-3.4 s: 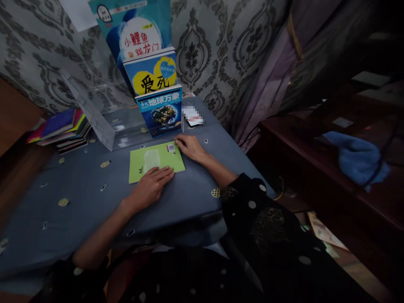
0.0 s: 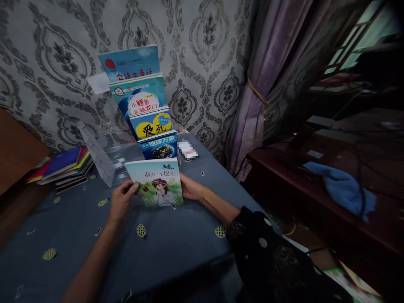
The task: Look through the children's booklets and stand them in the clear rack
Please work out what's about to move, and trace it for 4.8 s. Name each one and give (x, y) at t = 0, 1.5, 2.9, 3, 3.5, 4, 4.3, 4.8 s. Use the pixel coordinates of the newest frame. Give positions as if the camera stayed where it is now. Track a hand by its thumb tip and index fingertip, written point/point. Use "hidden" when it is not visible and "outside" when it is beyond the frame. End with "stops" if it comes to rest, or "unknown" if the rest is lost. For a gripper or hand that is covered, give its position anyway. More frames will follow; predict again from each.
green booklet with a girl on the cover: (157, 183) (165, 205) stops
left hand: (140, 183)/(139, 184) (146, 193)/(148, 186) (153, 191)/(156, 184) (154, 191)/(157, 183) (165, 188)/(166, 181) (171, 184)/(174, 176) stops

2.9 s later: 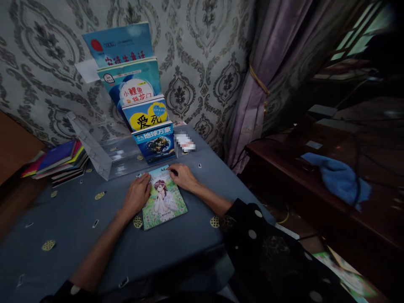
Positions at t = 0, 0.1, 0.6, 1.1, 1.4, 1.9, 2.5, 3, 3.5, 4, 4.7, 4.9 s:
left hand: (150, 183)/(153, 176) (151, 183)/(154, 176) (162, 181)/(163, 174) (168, 176)/(171, 168) (168, 176)/(171, 168) (167, 178)/(172, 169) (168, 184)/(174, 176) (171, 195)/(178, 187) (176, 215)/(185, 204) (181, 230)/(188, 212) (153, 248)/(158, 226) (150, 248)/(156, 230)
right hand: (171, 173)/(165, 170) (171, 172)/(165, 168) (172, 167)/(168, 161) (172, 167)/(168, 162) (171, 167)/(167, 166) (172, 171)/(166, 170) (173, 176)/(168, 175) (178, 187)/(172, 187) (186, 206)/(177, 204) (189, 216)/(180, 213) (185, 219)/(178, 219) (156, 239)/(146, 232)

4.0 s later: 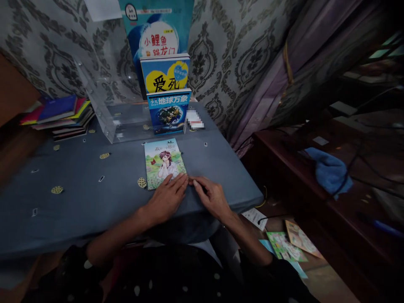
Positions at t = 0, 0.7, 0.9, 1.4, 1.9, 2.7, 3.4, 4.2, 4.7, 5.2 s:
green booklet with a girl on the cover: (165, 164) (164, 162) (164, 162) (164, 160) (167, 164) (156, 159) stops
left hand: (182, 194)/(191, 181) (157, 204)/(163, 188) (154, 204)/(160, 191) (155, 201)/(160, 190) (146, 191)/(159, 181) (178, 167)/(176, 156) (180, 162)/(177, 161) (179, 161)/(176, 162) (179, 162)/(177, 162) (139, 169)/(143, 165)
right hand: (194, 182)/(184, 180) (190, 184)/(183, 184) (164, 196)/(154, 190) (146, 179)/(140, 172) (169, 150)/(166, 143) (185, 147)/(182, 153) (188, 143)/(184, 149) (190, 142)/(184, 147) (184, 147)/(185, 157) (183, 149)/(182, 156)

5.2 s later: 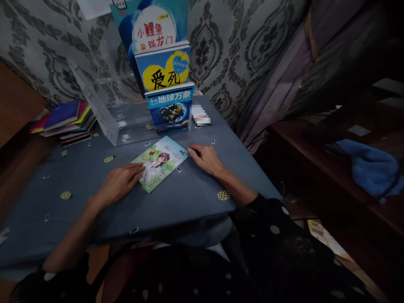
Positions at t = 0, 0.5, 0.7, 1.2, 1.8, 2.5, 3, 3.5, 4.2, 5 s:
green booklet with a girl on the cover: (159, 162) (156, 162) (157, 162) (159, 161) (159, 163) (159, 162) (162, 163) (163, 165) (159, 165) (171, 151)
left hand: (142, 173)/(147, 168) (151, 190)/(155, 181) (150, 191)/(155, 180) (160, 193)/(167, 187) (156, 187)/(162, 183) (158, 186)/(163, 184) (163, 159)/(166, 148) (161, 151)/(162, 143) (153, 146)/(152, 142) (158, 142)/(158, 133)
right hand: (188, 149)/(187, 156) (184, 154)/(180, 154) (182, 157)/(178, 158) (179, 159)/(175, 159) (170, 173)/(166, 175) (166, 187)/(164, 189) (174, 162)/(172, 155) (164, 176)/(171, 155) (166, 198)/(166, 163) (188, 149)/(184, 145)

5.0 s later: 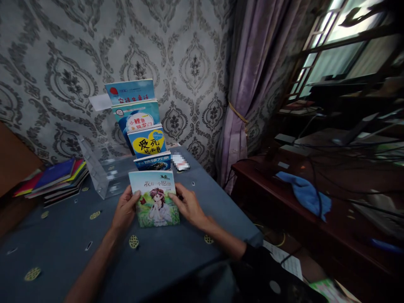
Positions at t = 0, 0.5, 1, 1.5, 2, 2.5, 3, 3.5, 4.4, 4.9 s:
green booklet with a girl on the cover: (155, 199) (154, 185) (153, 159) (155, 164) stops
left hand: (144, 192)/(144, 183) (142, 185)/(143, 183) (139, 161)/(140, 160) (144, 169)/(139, 165) (144, 171)/(142, 169) (144, 172)/(141, 170) (144, 172)/(141, 171) (140, 179)/(139, 174) (76, 172)/(70, 177) (63, 188)/(65, 191)
right hand: (169, 195)/(166, 191) (171, 183)/(167, 181) unknown

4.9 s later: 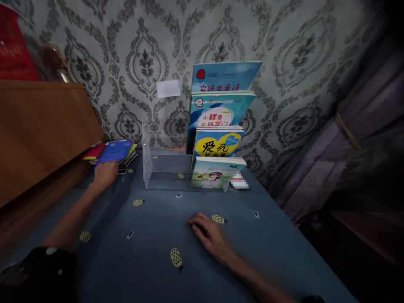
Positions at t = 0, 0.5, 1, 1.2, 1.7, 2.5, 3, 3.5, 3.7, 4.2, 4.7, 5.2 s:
dark blue booklet with a round text design: (115, 152) (133, 239) (139, 230) (158, 238) (167, 253) (167, 242) (169, 243) (171, 249) (169, 248) (167, 244) (170, 246) (174, 250)
left hand: (116, 166)/(116, 169) (172, 255)/(177, 251) (134, 214)/(127, 204) (146, 229)/(136, 218) (195, 256)/(195, 238) (158, 229)/(153, 211) (164, 232)/(161, 212) (192, 292)/(199, 254) (175, 295)/(183, 255) (158, 239)/(159, 215) (161, 235)/(164, 213) (169, 241)/(172, 217)
right hand: (194, 225)/(187, 227) (192, 227)/(185, 227) (193, 238)/(185, 237) (196, 239)/(188, 235) (195, 240)/(185, 231) (174, 250)/(167, 233) (192, 229)/(183, 217) (192, 229)/(185, 215) (188, 236)/(183, 219) (181, 253)/(180, 226) (184, 265)/(184, 234) (187, 258)/(187, 230)

